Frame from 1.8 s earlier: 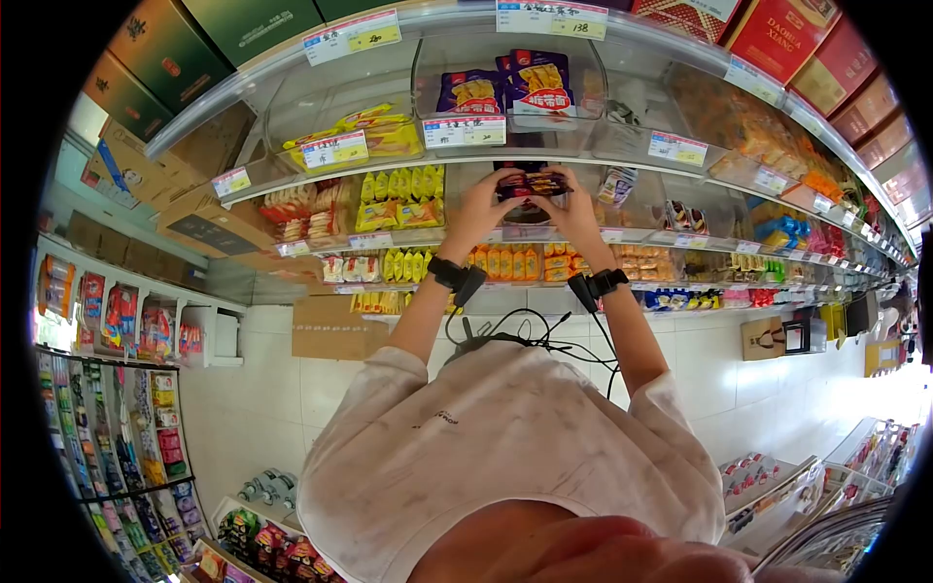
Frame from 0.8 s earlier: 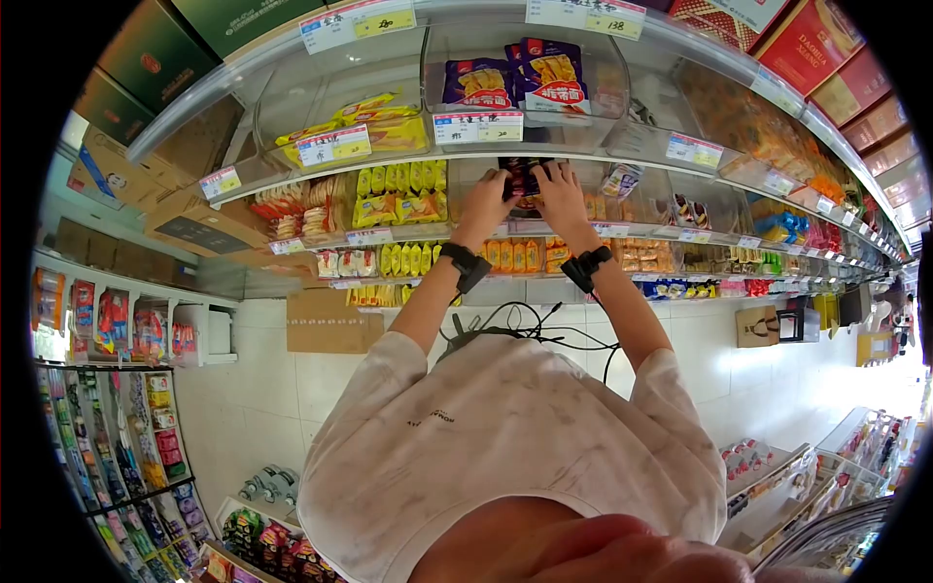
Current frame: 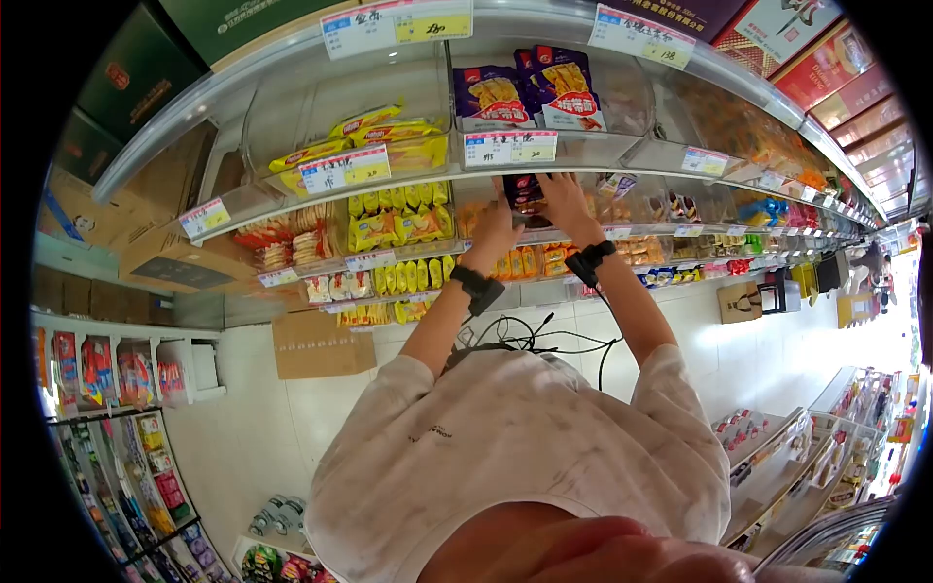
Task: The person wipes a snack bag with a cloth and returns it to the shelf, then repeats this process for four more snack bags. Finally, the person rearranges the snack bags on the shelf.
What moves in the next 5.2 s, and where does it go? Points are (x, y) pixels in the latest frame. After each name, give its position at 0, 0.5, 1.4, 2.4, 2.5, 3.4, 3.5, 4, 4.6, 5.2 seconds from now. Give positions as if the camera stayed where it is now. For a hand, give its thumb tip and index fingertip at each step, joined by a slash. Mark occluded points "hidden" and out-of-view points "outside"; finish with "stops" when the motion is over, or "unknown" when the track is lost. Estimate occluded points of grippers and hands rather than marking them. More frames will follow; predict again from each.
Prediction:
bunch of purple snack bags: (566, 89) (566, 89) (578, 99) (652, 186) (662, 193) (693, 221) (694, 223) (695, 223) (691, 221) (685, 216)
purple and white snack bags: hidden hidden hidden (627, 100) (627, 100) (554, 98) (547, 98) (552, 108) (563, 91) (575, 148)
left hand: (522, 225)/(505, 190) (604, 215)/(610, 204) (609, 86)/(567, 79) (658, 182)/(648, 167) (660, 192)/(652, 174) (591, 81)/(566, 79) (575, 76)/(553, 83) (583, 81)/(555, 67) (567, 43)/(558, 42) (586, 84)/(569, 80)
right hand: (539, 203)/(534, 164) (559, 223)/(566, 179) (637, 242)/(639, 209) (687, 203)/(666, 179) (690, 196)/(671, 177) (725, 229)/(713, 214) (728, 231)/(716, 216) (729, 228)/(715, 216) (722, 228)/(710, 211) (715, 224)/(702, 207)

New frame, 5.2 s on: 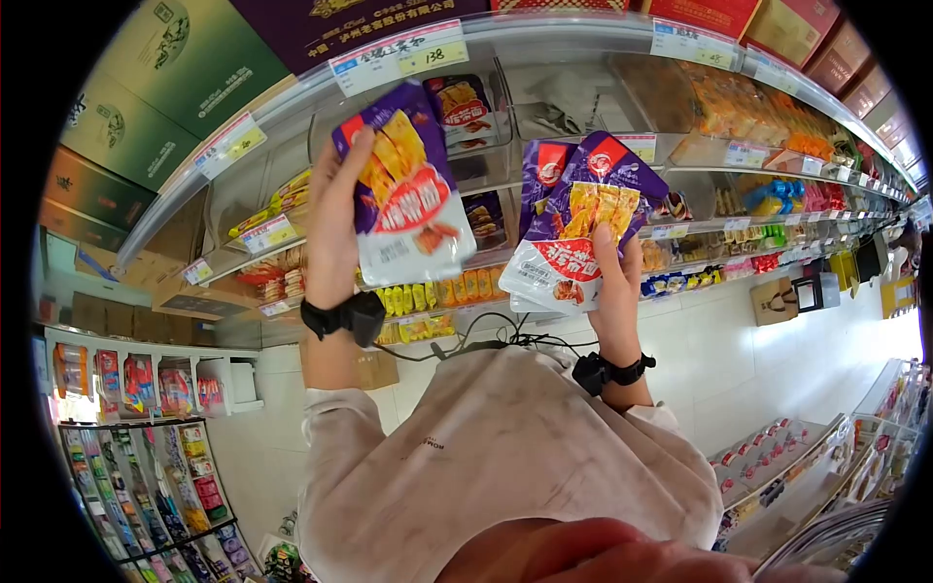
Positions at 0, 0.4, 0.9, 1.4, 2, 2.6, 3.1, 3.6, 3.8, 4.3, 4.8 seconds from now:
bunch of purple snack bags: (583, 223) (536, 234) (458, 252) (443, 280) (659, 301) (574, 323) (443, 301) (484, 297) (543, 316) (549, 272) (575, 244)
purple and white snack bags: (404, 185) (407, 245) (349, 275) (377, 257) (547, 302) hidden hidden hidden hidden hidden hidden
left hand: (362, 133)/(371, 126) (363, 210)/(364, 188) (308, 246)/(306, 235) (363, 257)/(372, 242) (518, 290)/(523, 267) (590, 335)/(578, 310) (454, 310)/(447, 289) (399, 285)/(411, 258) (359, 252)/(380, 234) (443, 117)/(454, 108) (454, 125)/(459, 102)
right hand: (603, 229)/(596, 208) (559, 236)/(552, 215) (471, 257)/(478, 233) (447, 293)/(446, 272) (679, 314)/(668, 297) (586, 344)/(592, 289) (455, 335)/(475, 263) (481, 304)/(507, 262) (568, 300)/(541, 280) (562, 268)/(548, 231) (591, 240)/(570, 207)

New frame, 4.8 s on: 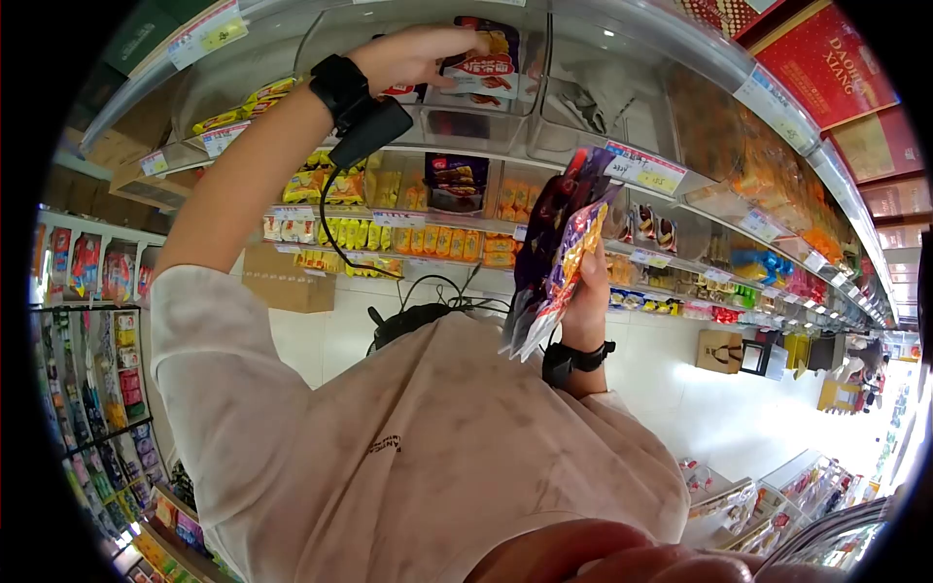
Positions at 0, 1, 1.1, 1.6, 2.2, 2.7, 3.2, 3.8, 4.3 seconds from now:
bunch of purple snack bags: (560, 251) (543, 279) (542, 273) (540, 251) (443, 262) (357, 270) (434, 244) (395, 250) (452, 265)
pair of purple and white snack bags: (481, 63) (481, 52) (466, 46) (391, 128) (362, 204) (339, 197) (308, 238) hidden hidden
left hand: (474, 74)/(489, 51) (455, 22)/(464, 21) (420, 6)/outside (316, 139)/(342, 122) (299, 251)/(315, 226) (288, 271)/(299, 243) (259, 263)/(264, 227) (363, 292)/(364, 237) (438, 283)/(449, 256)
right hand: (580, 256)/(568, 208) (558, 289)/(569, 237) (559, 280)/(564, 231) (560, 270)/(556, 238) (442, 287)/(462, 250) (349, 301)/(378, 249) (448, 275)/(458, 247) (400, 284)/(455, 237) (464, 273)/(496, 247)

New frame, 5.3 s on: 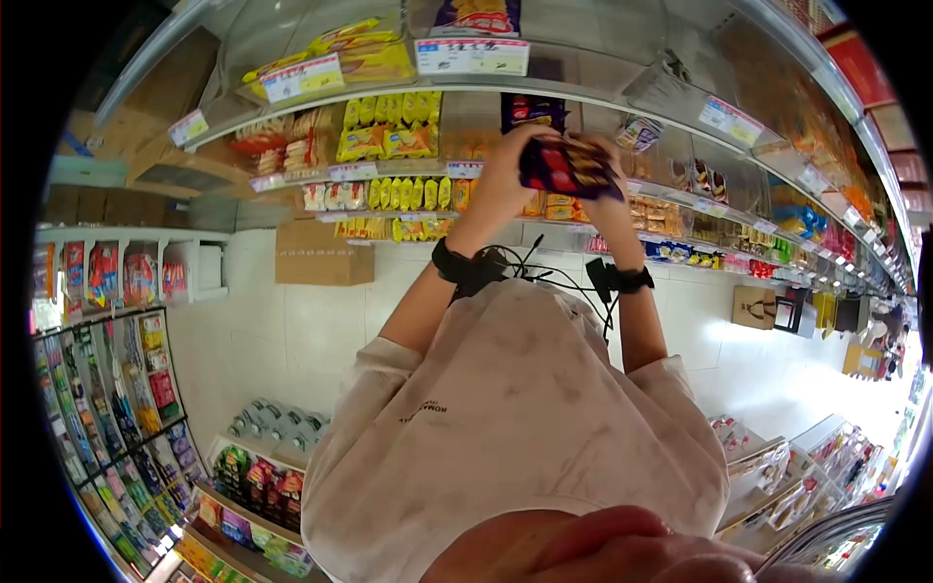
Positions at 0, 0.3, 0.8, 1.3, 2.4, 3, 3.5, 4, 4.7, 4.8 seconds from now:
bunch of purple snack bags: (570, 166) (546, 131) (539, 139) (546, 153) (543, 144) (541, 132) (548, 131) (526, 127) stops
left hand: (551, 179)/(553, 133) (534, 154)/(524, 115) (530, 164)/(521, 123) (526, 165)/(530, 129) (534, 164)/(524, 116) (525, 159)/(522, 134) (544, 145)/(525, 107) (520, 165)/(505, 152) (507, 143)/(505, 131) (504, 142)/(502, 131)
right hand: (564, 175)/(582, 143) (558, 155)/(573, 116) (560, 164)/(571, 121) (568, 172)/(569, 134) (562, 176)/(579, 147) (560, 168)/(573, 129) (567, 155)/(579, 106) (535, 155)/(533, 93) (533, 139)/(530, 92) (529, 133)/(526, 89)

